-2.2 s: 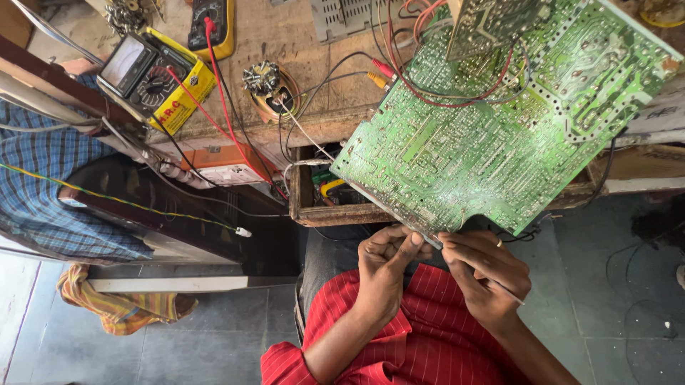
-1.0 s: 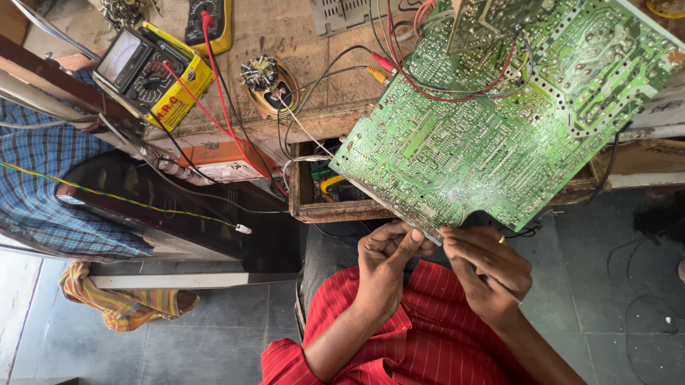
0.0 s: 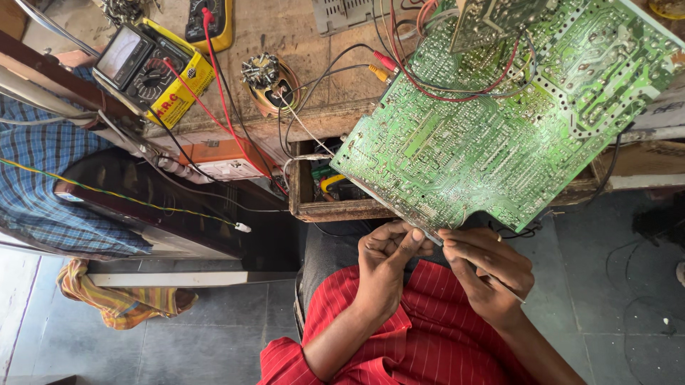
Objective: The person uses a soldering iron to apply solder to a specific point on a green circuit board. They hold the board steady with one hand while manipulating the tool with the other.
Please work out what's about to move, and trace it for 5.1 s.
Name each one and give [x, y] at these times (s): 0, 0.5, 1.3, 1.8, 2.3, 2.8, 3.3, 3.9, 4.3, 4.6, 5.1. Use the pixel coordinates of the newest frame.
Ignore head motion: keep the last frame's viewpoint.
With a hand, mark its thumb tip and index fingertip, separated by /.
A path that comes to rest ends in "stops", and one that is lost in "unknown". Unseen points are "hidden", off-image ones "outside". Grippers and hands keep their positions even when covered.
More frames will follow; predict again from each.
left hand: [416, 233]/[421, 227] [416, 234]/[421, 226] [416, 234]/[423, 226] [417, 234]/[423, 226] [416, 233]/[421, 227] [416, 231]/[422, 225] [419, 232]/[424, 227] [421, 231]/[425, 226] [430, 238]/[427, 232] stops

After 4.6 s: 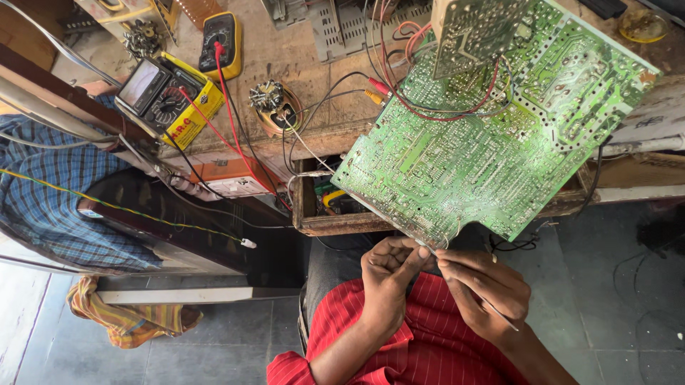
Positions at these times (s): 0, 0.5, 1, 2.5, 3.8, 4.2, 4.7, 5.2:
metal tweezers: [476, 293] [483, 290] [467, 301] [438, 307] stops
right hand: [444, 267]/[445, 263] [449, 265]/[446, 258] [441, 272]/[441, 266] [429, 280]/[426, 268] stops

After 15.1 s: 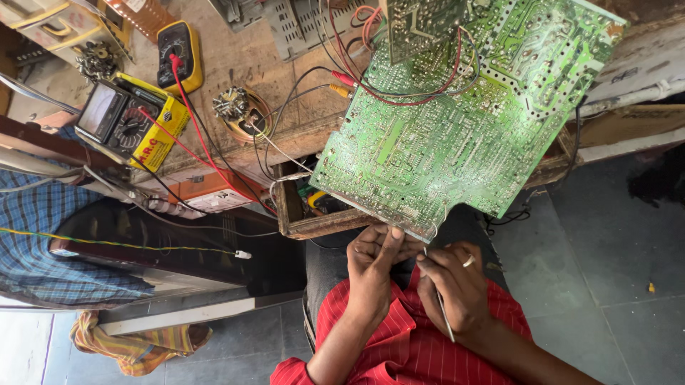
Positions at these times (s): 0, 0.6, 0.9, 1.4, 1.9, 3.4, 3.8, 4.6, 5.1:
metal tweezers: [439, 295] [448, 293] [449, 294] [452, 296] [451, 297] [454, 297] [452, 296] [451, 295] [457, 293]

